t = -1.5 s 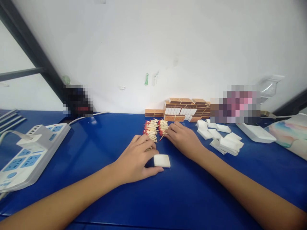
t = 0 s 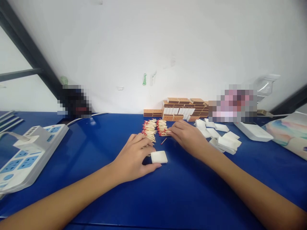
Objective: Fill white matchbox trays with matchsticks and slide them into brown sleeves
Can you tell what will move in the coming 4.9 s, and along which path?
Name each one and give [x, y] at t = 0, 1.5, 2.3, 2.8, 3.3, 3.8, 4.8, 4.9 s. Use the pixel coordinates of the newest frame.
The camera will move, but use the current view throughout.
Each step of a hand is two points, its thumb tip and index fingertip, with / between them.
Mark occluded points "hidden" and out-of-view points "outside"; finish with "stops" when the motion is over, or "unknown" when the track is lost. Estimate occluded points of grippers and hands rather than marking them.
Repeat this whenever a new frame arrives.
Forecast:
bunch of red-tipped matchsticks: [168, 133] [166, 141] [161, 158] stops
left hand: [161, 165]/[157, 153] [163, 167]/[159, 146] [163, 169]/[159, 147] stops
right hand: [169, 132]/[169, 134] [166, 143]/[169, 149] [160, 160]/[158, 162] [162, 160]/[160, 160] [166, 162]/[164, 163] [164, 158]/[166, 163] [162, 159]/[165, 162] [161, 159]/[165, 161]

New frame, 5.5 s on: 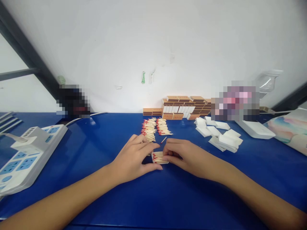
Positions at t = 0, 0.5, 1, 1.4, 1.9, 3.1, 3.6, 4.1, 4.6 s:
right hand: [163, 156]/[168, 161] [164, 157]/[167, 161] [159, 161]/[164, 165] [166, 149]/[165, 152] [167, 140]/[169, 143] [168, 135]/[168, 135] [165, 136]/[168, 137] [164, 137]/[167, 139] [166, 138]/[171, 140]

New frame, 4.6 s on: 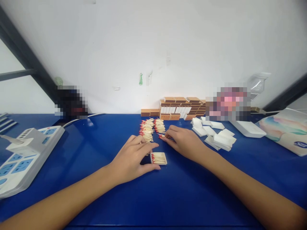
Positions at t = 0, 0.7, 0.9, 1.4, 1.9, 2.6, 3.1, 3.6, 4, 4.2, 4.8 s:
bunch of red-tipped matchsticks: [163, 137] [166, 140] [166, 140] [162, 146] [160, 152] [163, 142] stops
right hand: [164, 138]/[168, 140] [167, 139]/[170, 140] [169, 139]/[171, 141] [164, 146]/[165, 149] [160, 154]/[161, 154] [164, 149]/[165, 152] [158, 156]/[159, 158] [164, 146]/[164, 150] [166, 142]/[164, 141] [165, 142]/[162, 143] [168, 133]/[163, 134]

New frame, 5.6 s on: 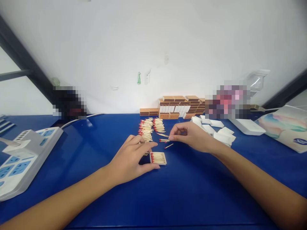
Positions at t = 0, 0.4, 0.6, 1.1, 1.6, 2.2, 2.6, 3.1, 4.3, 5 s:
bunch of red-tipped matchsticks: [164, 141] [164, 141] [164, 141] [164, 141] [164, 141] [165, 144] [165, 145] [161, 147] [157, 156] [156, 156]
right hand: [167, 138]/[171, 140] [167, 147]/[171, 145] [167, 145]/[171, 145] [164, 143]/[168, 146] [164, 141]/[169, 143] [166, 143]/[170, 146] [168, 144]/[171, 148] [165, 146]/[168, 150] [161, 158]/[164, 159] [161, 157]/[166, 160]

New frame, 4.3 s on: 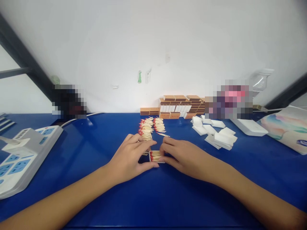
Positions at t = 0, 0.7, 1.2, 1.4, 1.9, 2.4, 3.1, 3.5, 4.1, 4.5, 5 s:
few red-tipped matchsticks: [163, 134] [163, 134] [163, 134] [163, 134] [162, 134] [162, 138] [156, 154] [156, 154] hidden hidden hidden
right hand: [161, 158]/[164, 159] [161, 157]/[165, 160] [164, 154]/[166, 158] [162, 155]/[164, 159] [167, 135]/[169, 135] [166, 137]/[168, 139] [158, 156]/[162, 156] [161, 154]/[163, 157] [156, 157]/[160, 161] [156, 156]/[159, 158] [158, 157]/[161, 158]

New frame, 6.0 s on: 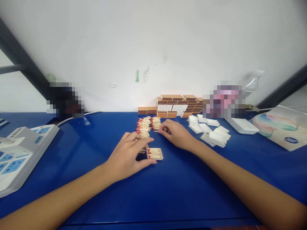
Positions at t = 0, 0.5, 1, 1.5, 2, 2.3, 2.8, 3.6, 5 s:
small bunch of red-tipped matchsticks: [158, 130] [158, 130] [159, 132] [158, 135] [154, 151] [154, 153] [153, 153] hidden hidden
right hand: [160, 131]/[162, 133] [160, 130]/[161, 131] [163, 131]/[163, 133] [161, 134]/[163, 137] [156, 149]/[158, 150] [157, 149]/[159, 152] [157, 153]/[160, 156] [152, 157]/[155, 161] [154, 156]/[158, 158]

